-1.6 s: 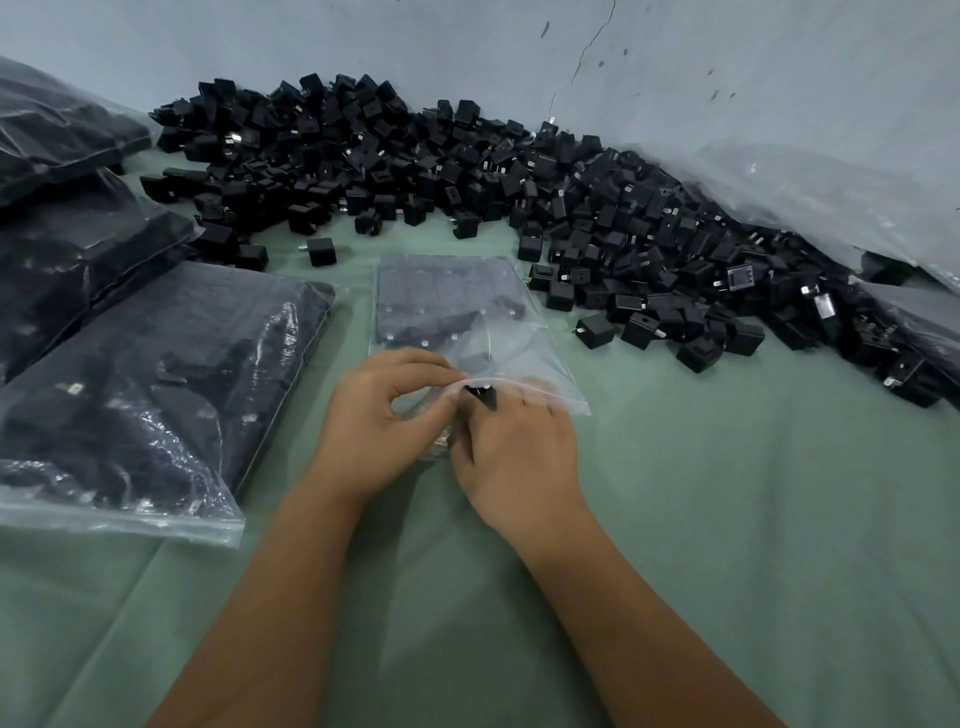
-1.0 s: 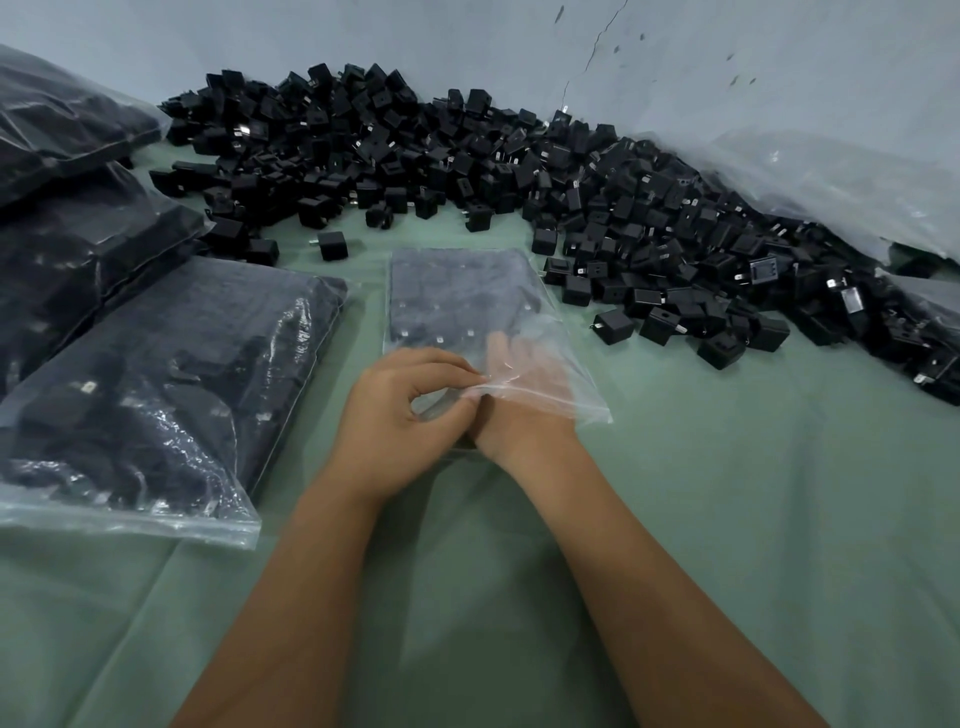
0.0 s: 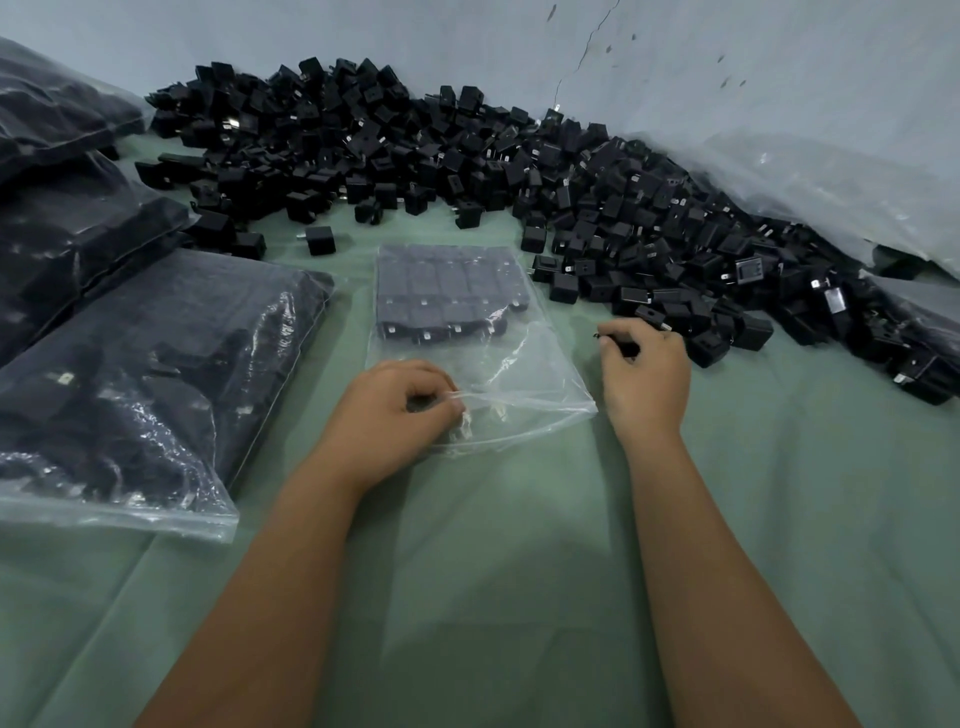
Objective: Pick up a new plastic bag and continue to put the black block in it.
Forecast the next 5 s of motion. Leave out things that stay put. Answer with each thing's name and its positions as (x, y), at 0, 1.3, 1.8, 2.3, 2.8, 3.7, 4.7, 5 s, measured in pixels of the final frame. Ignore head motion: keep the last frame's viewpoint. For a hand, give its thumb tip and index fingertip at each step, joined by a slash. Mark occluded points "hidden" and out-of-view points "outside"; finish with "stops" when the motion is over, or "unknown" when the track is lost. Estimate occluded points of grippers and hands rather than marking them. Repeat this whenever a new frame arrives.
clear zip bag partly filled with chargers: (462, 339) (461, 333) (459, 330) (460, 330) (456, 340) (466, 305) stops
black charger block: (624, 344) (488, 347) (511, 330) hidden hidden hidden hidden hidden
black charger block: (644, 324) (644, 324) (644, 324) (644, 324) (644, 324) (621, 329) (444, 363) (445, 364)
left hand: (460, 401)/(458, 418) (467, 379)/(472, 373) (470, 374)/(473, 374) (471, 379)/(471, 381) (424, 353)/(434, 354) (470, 391)/(465, 330) (415, 338)/(426, 338) (380, 315)/(413, 324)
right hand: (608, 335)/(597, 324) (439, 420)/(477, 375) (449, 392)/(456, 398) (473, 396)/(467, 415) (503, 351)/(505, 331) (611, 339)/(635, 304) (464, 380)/(457, 353) (448, 375)/(458, 361)

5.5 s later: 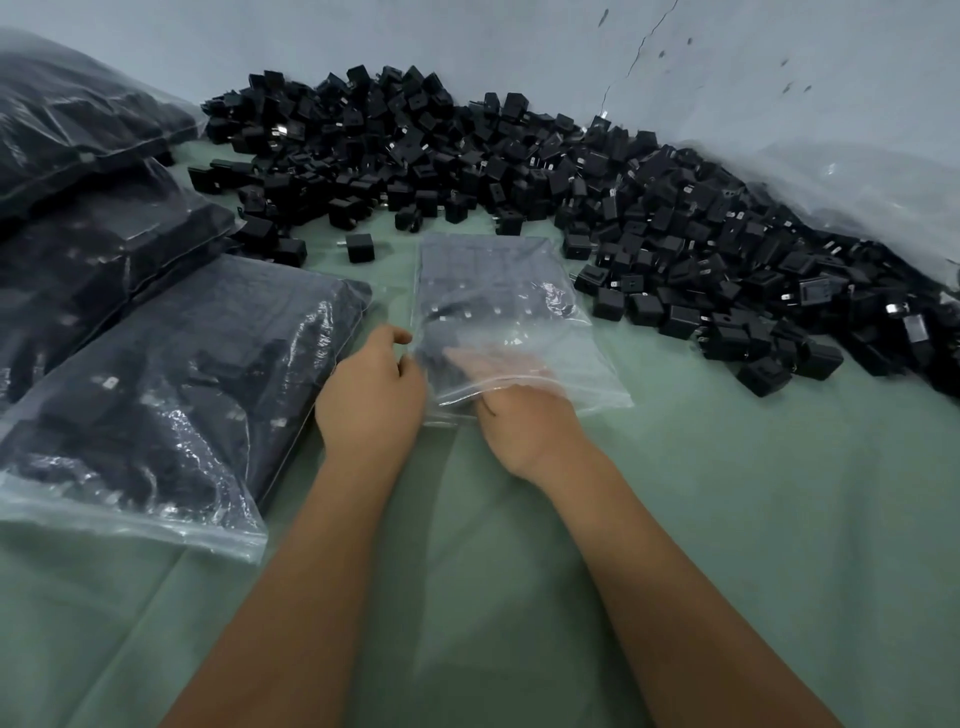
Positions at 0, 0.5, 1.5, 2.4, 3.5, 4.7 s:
black charger block: (437, 345) (432, 323) stops
black charger block: (763, 375) (763, 375) (648, 355) (646, 324) hidden (465, 328)
left hand: (402, 356)/(405, 331) (398, 364)/(428, 334) (521, 404)/(511, 360) (488, 371)/(488, 375) (493, 366)/(487, 379) (465, 358)/(463, 371)
right hand: (481, 389)/(447, 358) (502, 388)/(483, 384) (631, 374)/(638, 329) (625, 336)/(663, 313) (480, 389)/(480, 403) (650, 364)/(647, 321)

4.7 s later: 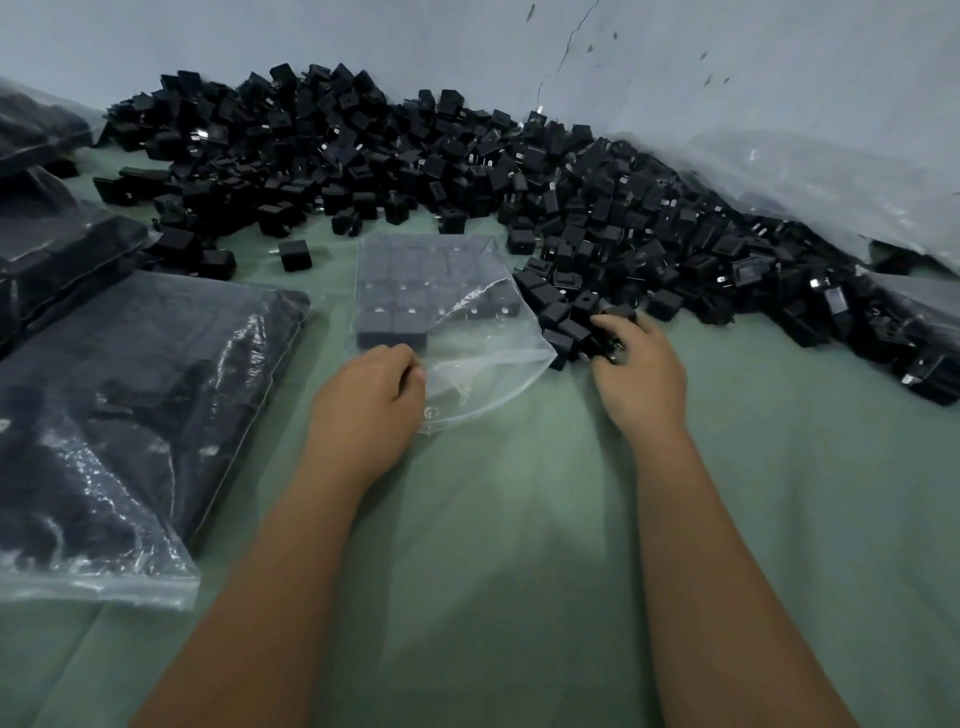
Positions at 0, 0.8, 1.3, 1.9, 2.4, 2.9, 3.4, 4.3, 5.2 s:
black charger block: hidden (618, 344) (429, 372) (435, 382) (454, 396) hidden hidden (437, 337) hidden
black charger block: hidden hidden (600, 366) (600, 366) (600, 366) (600, 366) (600, 366) (608, 349) (447, 395)
left hand: (412, 362)/(411, 376) (419, 366)/(413, 383) (401, 344)/(413, 358) (410, 327)/(416, 313) (409, 329)/(416, 319) (435, 382)/(434, 393) (433, 375)/(434, 377) (449, 369)/(454, 371) (428, 336)/(434, 344)
right hand: (599, 353)/(593, 311) (600, 352)/(627, 330) (443, 392)/(403, 348) (444, 398)/(424, 361) (445, 388)/(454, 389) (432, 397)/(430, 398) (428, 388)/(433, 391) (588, 342)/(604, 316) (454, 375)/(469, 373)

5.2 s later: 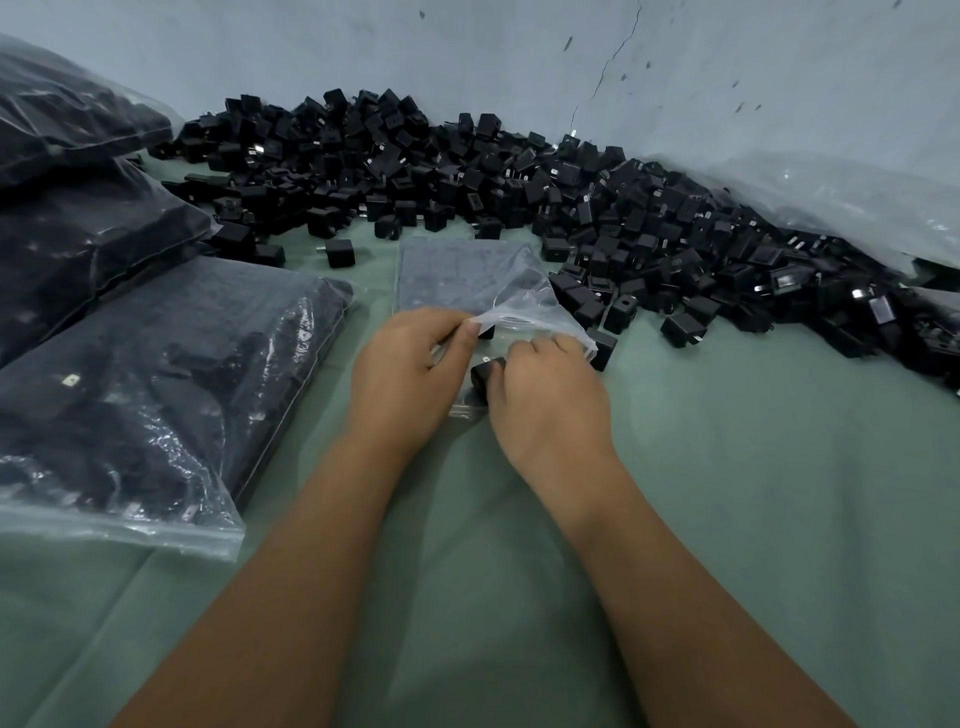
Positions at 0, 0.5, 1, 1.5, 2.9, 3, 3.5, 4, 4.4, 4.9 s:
black charger block: (485, 380) (509, 354) hidden hidden (512, 323) (512, 323) (512, 323) hidden hidden hidden
black charger block: (600, 348) (600, 348) (600, 348) (600, 348) (602, 342) (610, 340) (638, 328) (548, 364) (540, 385) (543, 363)
left hand: (471, 316)/(475, 328) (472, 322)/(477, 340) (482, 337)/(482, 352) (481, 341)/(481, 355) (487, 372)/(496, 344) (495, 374)/(505, 329) (561, 384)/(580, 355) (506, 338)/(511, 335) (515, 346)/(515, 344) (530, 370)/(529, 373)
right hand: (493, 359)/(507, 361) (481, 387)/(487, 365) (471, 377)/(484, 360) (475, 379)/(485, 368) (594, 354)/(592, 331) (601, 348)/(604, 334) (650, 335)/(651, 325) (537, 381)/(548, 356) (523, 395)/(552, 386) (537, 373)/(539, 344)

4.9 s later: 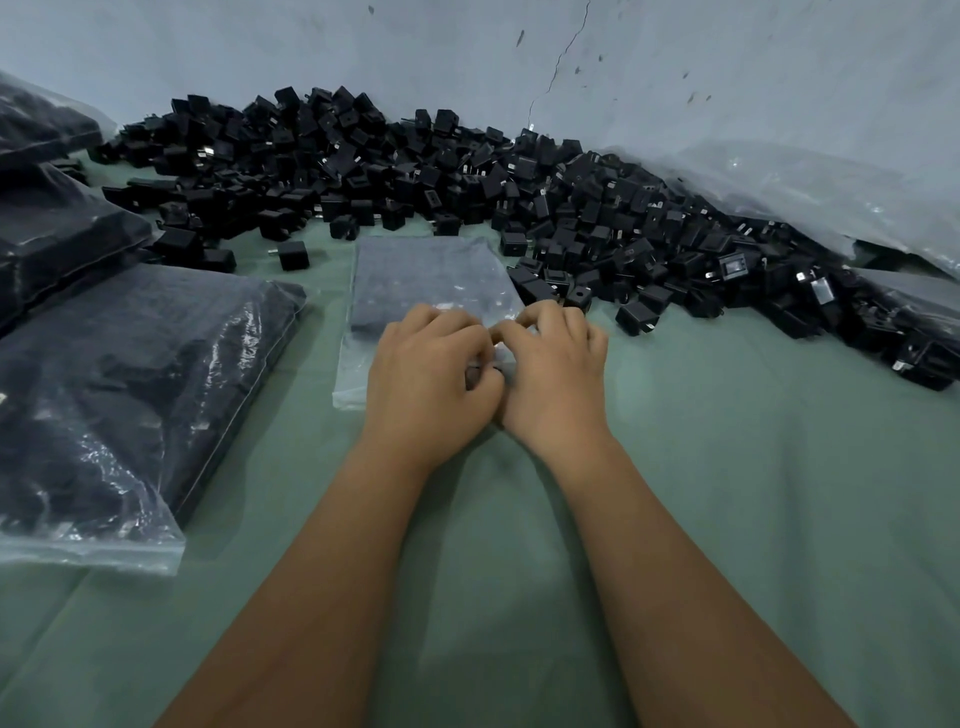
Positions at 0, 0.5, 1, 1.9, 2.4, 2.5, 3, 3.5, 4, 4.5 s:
black charger block: (496, 357) (501, 338) hidden hidden hidden hidden hidden hidden hidden hidden
black charger block: hidden hidden hidden hidden (540, 305) (549, 312) (482, 304) (420, 365) (404, 368) (364, 340)
left hand: (481, 365)/(480, 369) (483, 366)/(477, 313) (482, 350)/(491, 314) (461, 356)/(427, 334) (406, 356)/(412, 334) (405, 357)/(413, 332) (397, 344)/(403, 340) (377, 317)/(401, 325) (323, 349)/(337, 321) (340, 353)/(368, 308)
right hand: (492, 368)/(492, 339) (490, 353)/(511, 321) (531, 334)/(528, 323) (502, 358)/(486, 325) (533, 312)/(528, 283) (538, 314)/(533, 295) (474, 321)/(481, 290) (453, 374)/(432, 344) (443, 378)/(411, 366) (380, 375)/(388, 385)

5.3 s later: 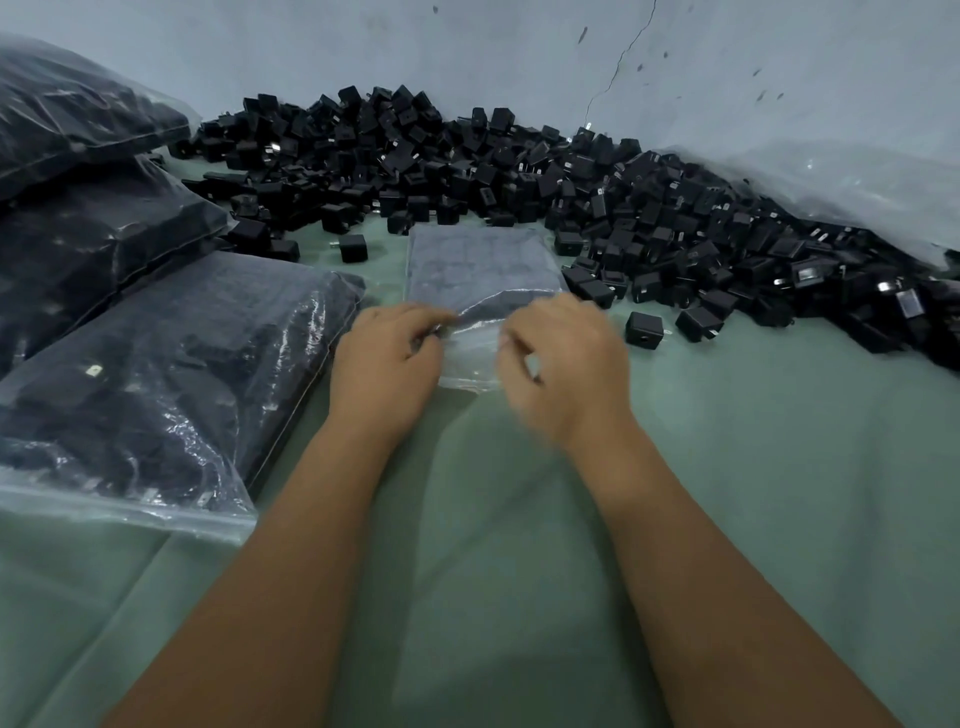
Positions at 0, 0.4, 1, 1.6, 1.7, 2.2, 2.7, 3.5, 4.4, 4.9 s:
black charger block: (643, 330) (624, 331) (459, 366) (457, 345) (453, 343) (450, 337) (464, 329) hidden hidden hidden
black charger block: (698, 323) (698, 323) (698, 323) (698, 323) (698, 323) (698, 323) (698, 323) (698, 323) (698, 323) (671, 346)
left hand: (426, 332)/(450, 310) (458, 358)/(469, 322) (447, 331)/(457, 316) (436, 311)/(455, 308) (433, 307)/(451, 308) (424, 308)/(447, 307) (423, 308)/(448, 306) (463, 341)/(480, 303) (474, 367)/(483, 325) (472, 369)/(481, 329)
right hand: (513, 327)/(514, 347) (628, 342)/(640, 304) (462, 366)/(457, 353) (475, 363)/(472, 351) (468, 368)/(464, 349) (446, 381)/(450, 355) (457, 377)/(454, 328) (449, 383)/(439, 346) (717, 271)/(737, 271) (675, 337)/(671, 291)

